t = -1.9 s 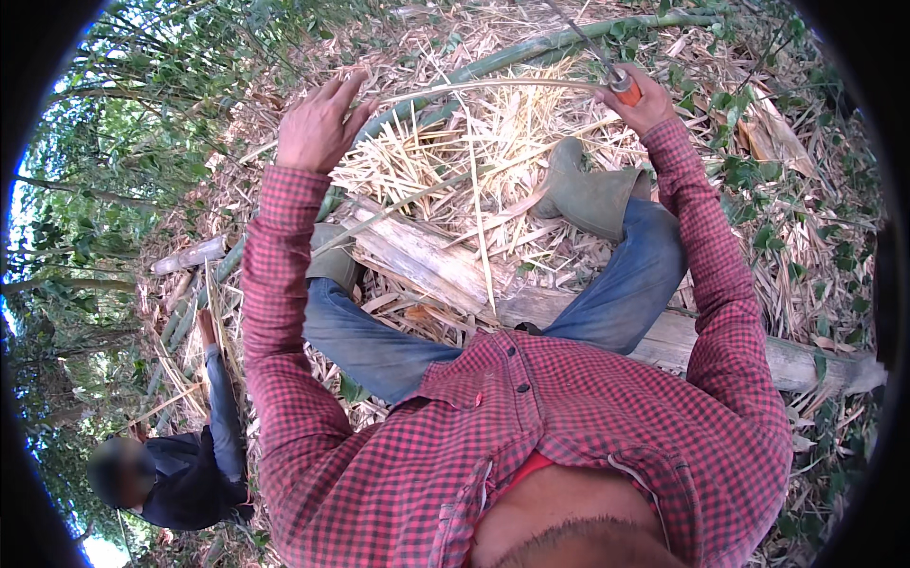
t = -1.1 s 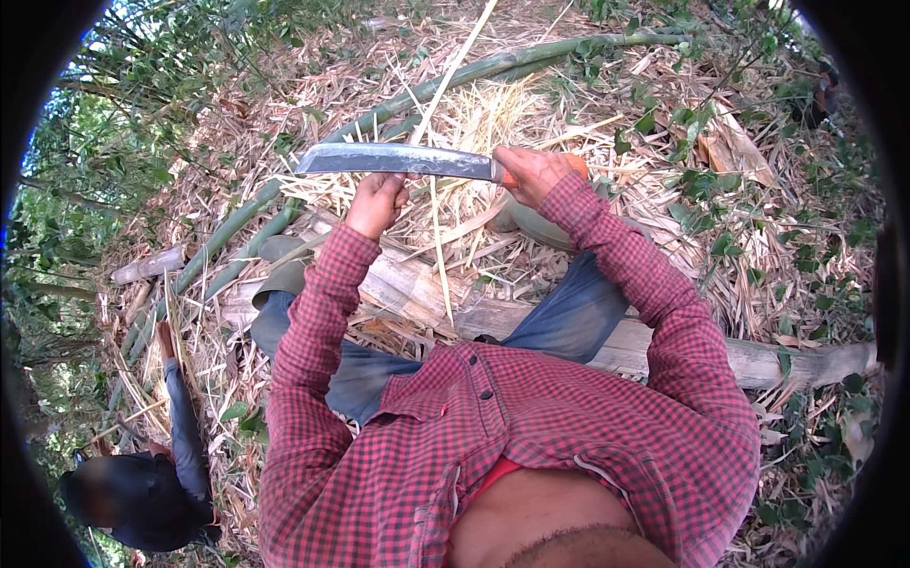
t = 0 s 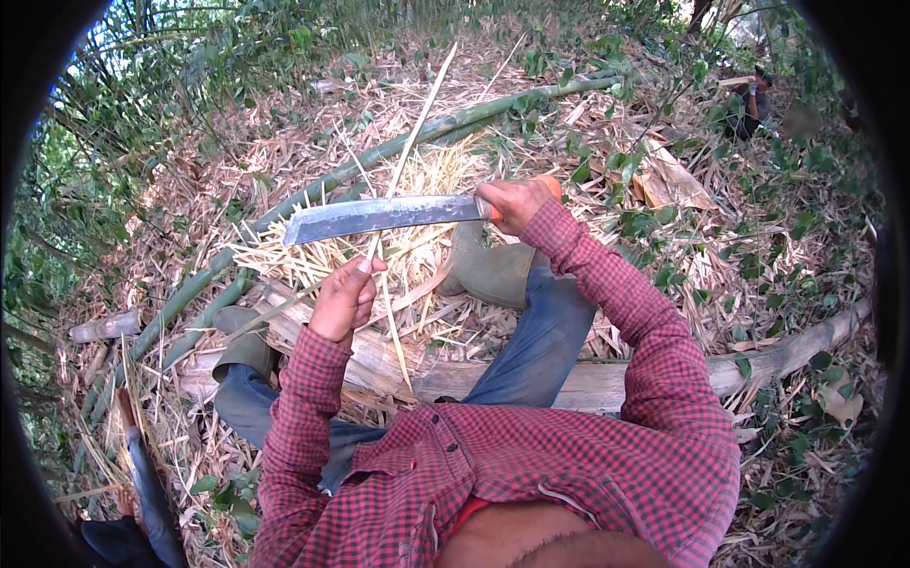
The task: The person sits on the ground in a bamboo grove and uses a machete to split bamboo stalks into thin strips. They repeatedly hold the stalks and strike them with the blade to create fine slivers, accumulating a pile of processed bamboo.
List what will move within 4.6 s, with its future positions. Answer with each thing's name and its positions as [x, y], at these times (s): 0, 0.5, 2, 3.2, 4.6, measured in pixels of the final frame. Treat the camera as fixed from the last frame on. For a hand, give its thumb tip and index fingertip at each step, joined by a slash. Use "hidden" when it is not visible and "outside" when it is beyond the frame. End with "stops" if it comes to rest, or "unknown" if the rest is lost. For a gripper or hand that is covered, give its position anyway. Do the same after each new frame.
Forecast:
machete with orange handle: [419, 212] [437, 168] [417, 203] [501, 96] [453, 175]
thin pale bamboo strip: [408, 146] [378, 185] [382, 176] [303, 299] [311, 332]
left hand: [365, 263]/[382, 268] [355, 279]/[371, 281] [320, 300]/[313, 287] [290, 366]/[281, 349] [302, 353]/[298, 356]
right hand: [492, 212]/[486, 194] [508, 199]/[508, 185] [488, 217]/[484, 200] [545, 144]/[545, 122] [465, 231]/[464, 216]

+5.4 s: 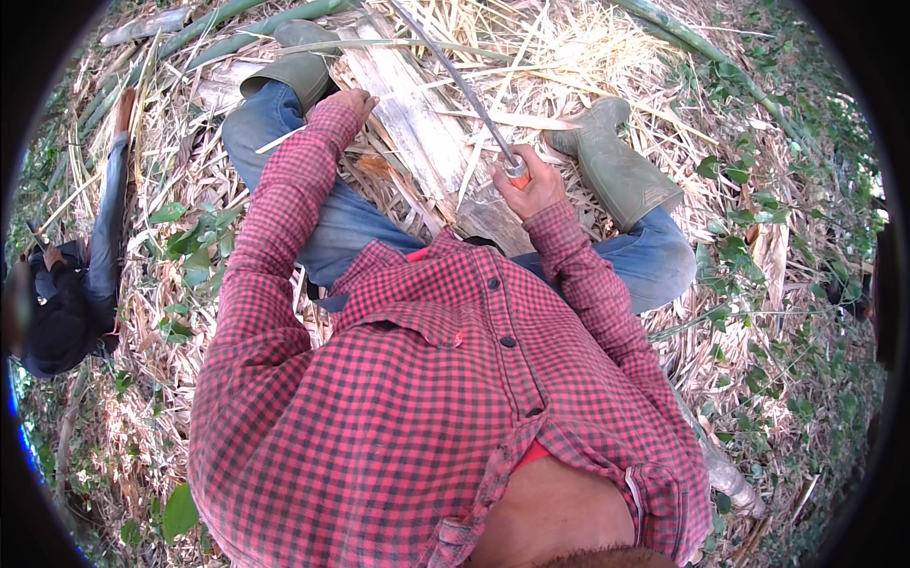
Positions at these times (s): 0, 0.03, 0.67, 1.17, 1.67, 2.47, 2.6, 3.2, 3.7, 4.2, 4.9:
machete with orange handle: [472, 99] [469, 99] [474, 92] [454, 106] [406, 29] [488, 52] [493, 52] [606, 7] [533, 35] [509, 76] [444, 111]
thin pale bamboo strip: [387, 97] [385, 97] [399, 82] [402, 88] [404, 97] [584, 118] [512, 103] [552, 51] [496, 83] [425, 103] [404, 93]
left hand: [376, 99]/[363, 102] [376, 98]/[363, 101] [381, 94]/[364, 97] [378, 110]/[364, 110] [353, 113]/[333, 114] [489, 107]/[476, 103] [464, 96]/[450, 94] [510, 81]/[515, 111] [464, 85]/[455, 69] [379, 89]/[369, 85] [378, 97]/[369, 95]
right hand: [497, 177]/[509, 153] [497, 178]/[509, 156] [492, 165]/[507, 152] [493, 177]/[506, 159] [465, 103]/[475, 73] [503, 87]/[521, 85] [525, 107]/[538, 101] [589, 51]/[579, 62] [560, 100]/[570, 97] [515, 138]/[532, 125] [470, 172]/[465, 135]

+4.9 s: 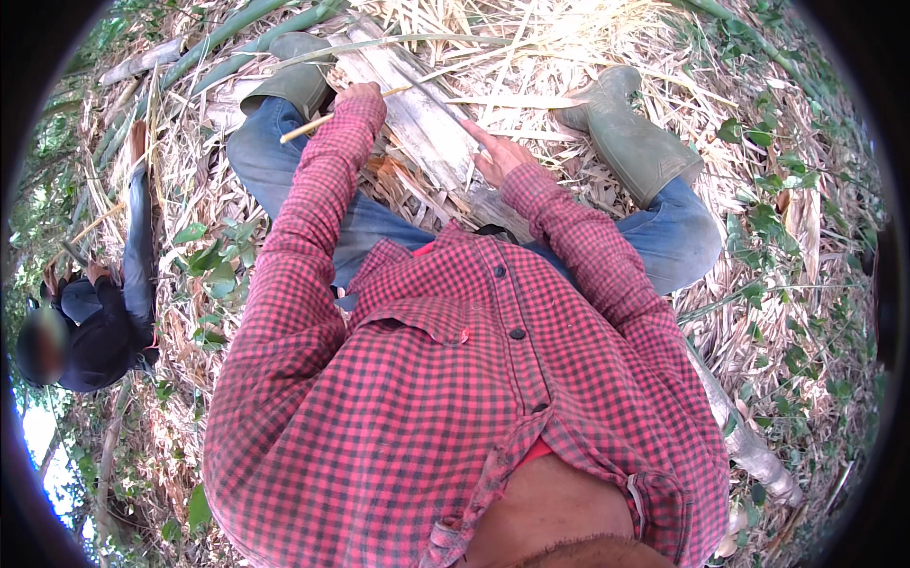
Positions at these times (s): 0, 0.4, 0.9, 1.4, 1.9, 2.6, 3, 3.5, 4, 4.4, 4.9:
machete with orange handle: [441, 102] [448, 107] [448, 110] [451, 73] [463, 96] [460, 112] [464, 123] [427, 74] [519, 44] [487, 108] [500, 130]
thin pale bamboo strip: [402, 89] [400, 94] [405, 98] [404, 99] [393, 106] [356, 107] [331, 102] [366, 103] [382, 137] [331, 61] [435, 104]
left hand: [377, 97]/[369, 96] [381, 118]/[374, 116] [385, 118]/[380, 120] [386, 123]/[382, 121] [388, 118]/[386, 113] [371, 105]/[361, 106] [342, 97]/[335, 98] [367, 109]/[380, 115] [377, 154]/[388, 153] [329, 57]/[340, 48] [421, 85]/[426, 81]
right hand: [476, 160]/[466, 123] [478, 152]/[471, 114] [491, 149]/[468, 116] [475, 135]/[462, 90] [493, 141]/[484, 101] [496, 150]/[479, 110] [504, 175]/[500, 137] [491, 123]/[498, 98] [535, 86]/[545, 69] [527, 146]/[538, 130] [475, 145]/[466, 149]

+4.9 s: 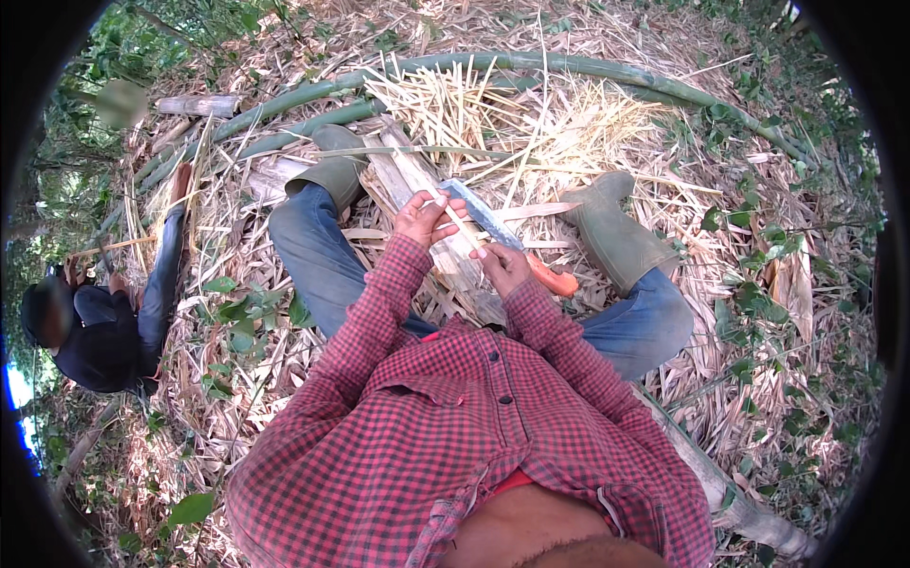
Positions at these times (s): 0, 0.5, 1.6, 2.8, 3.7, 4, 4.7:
machete with orange handle: [500, 234] [500, 234] [499, 233] [591, 196] [547, 184] [515, 189] [466, 223]
thin pale bamboo strip: [448, 213] [461, 223] [397, 188] hidden [413, 176] [404, 201] [400, 205]
left hand: [437, 196]/[442, 192] [441, 196]/[446, 188] [396, 191]/[408, 194] [470, 192]/[463, 178] [373, 212]/[375, 221] [365, 215]/[359, 219] [391, 203]/[380, 206]
right hand: [479, 252]/[471, 255] [491, 269]/[485, 279] [534, 264]/[541, 250] [571, 245]/[580, 250] [554, 264]/[565, 248] [529, 267]/[541, 245] [492, 269]/[504, 255]

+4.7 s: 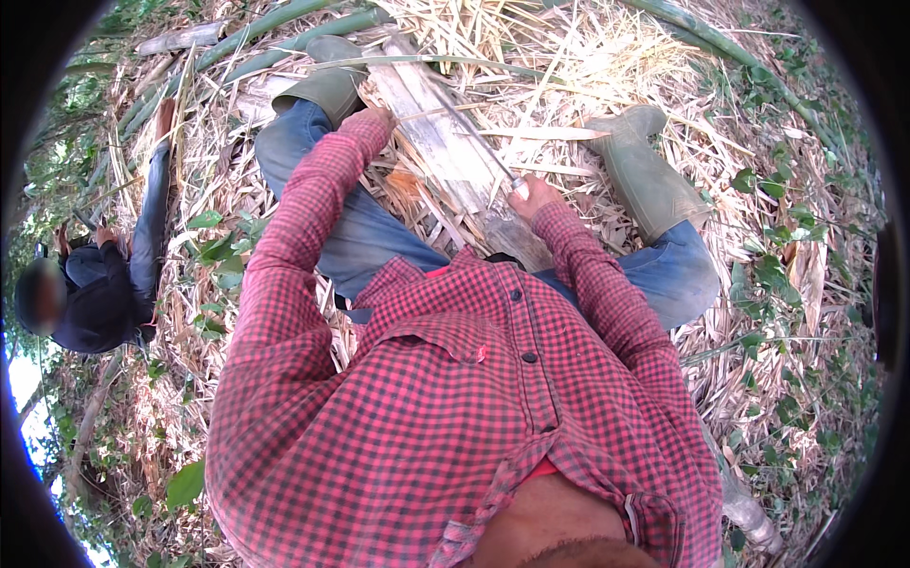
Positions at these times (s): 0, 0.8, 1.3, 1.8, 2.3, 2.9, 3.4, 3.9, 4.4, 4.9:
machete with orange handle: [481, 142] [489, 142] [493, 158] [493, 160] [501, 161] [517, 164] [528, 166] stops
thin pale bamboo strip: [405, 119] [419, 121] [426, 135] [424, 137] [433, 137] [380, 91] [446, 108] [499, 171] [540, 180] [517, 163]
left hand: [395, 118]/[383, 121] [404, 123]/[388, 127] [406, 140]/[400, 148] [409, 148]/[405, 147] [412, 154]/[412, 150] [337, 111]/[329, 98] [404, 119]/[391, 114] [471, 182]/[465, 177] [513, 183]/[506, 206] [489, 167]/[482, 158]
right hand: [508, 195]/[522, 180] [512, 195]/[524, 174] [520, 199]/[537, 188] [522, 195]/[535, 185] [535, 210]/[546, 200] [532, 171]/[543, 146] [507, 114]/[516, 106] [555, 182]/[552, 188] [598, 180]/[577, 197] [559, 169]/[562, 165]

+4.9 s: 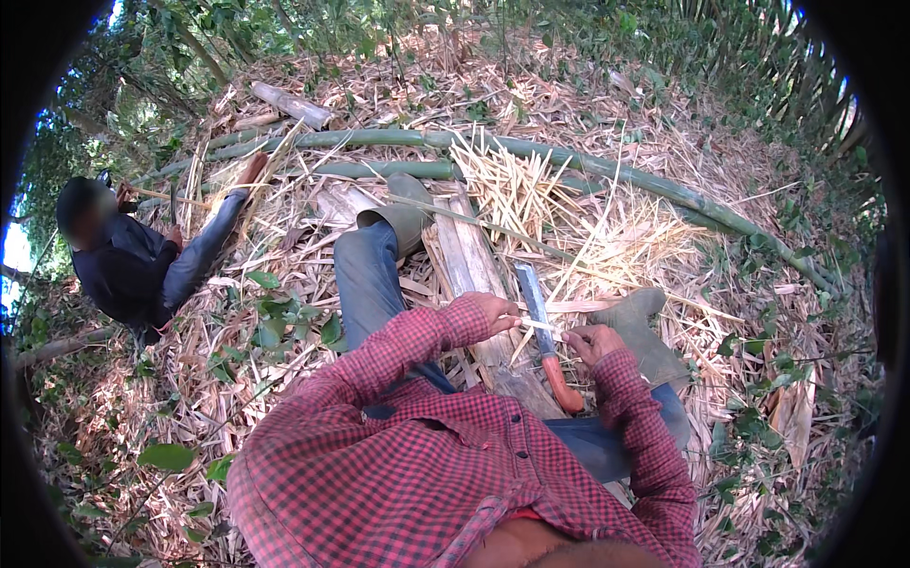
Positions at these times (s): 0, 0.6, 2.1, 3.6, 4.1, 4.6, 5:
machete with orange handle: [542, 331] [542, 331] [542, 331] [542, 331] [537, 321] [562, 306] [540, 303]
thin pale bamboo strip: [537, 324] [524, 357] [515, 356] [516, 285] [480, 275] [462, 262] [464, 264]
left hand: [516, 322]/[511, 316] [512, 358]/[500, 343] [485, 353]/[468, 343] [521, 301]/[524, 310] [482, 273]/[496, 269] [457, 256]/[469, 261] [468, 277]/[469, 279]
right hand: [569, 333]/[572, 332] [544, 382]/[553, 372] [569, 340]/[578, 335] [534, 311]/[530, 307] [545, 351]/[564, 348] [575, 354]/[592, 333] [576, 348]/[587, 315]

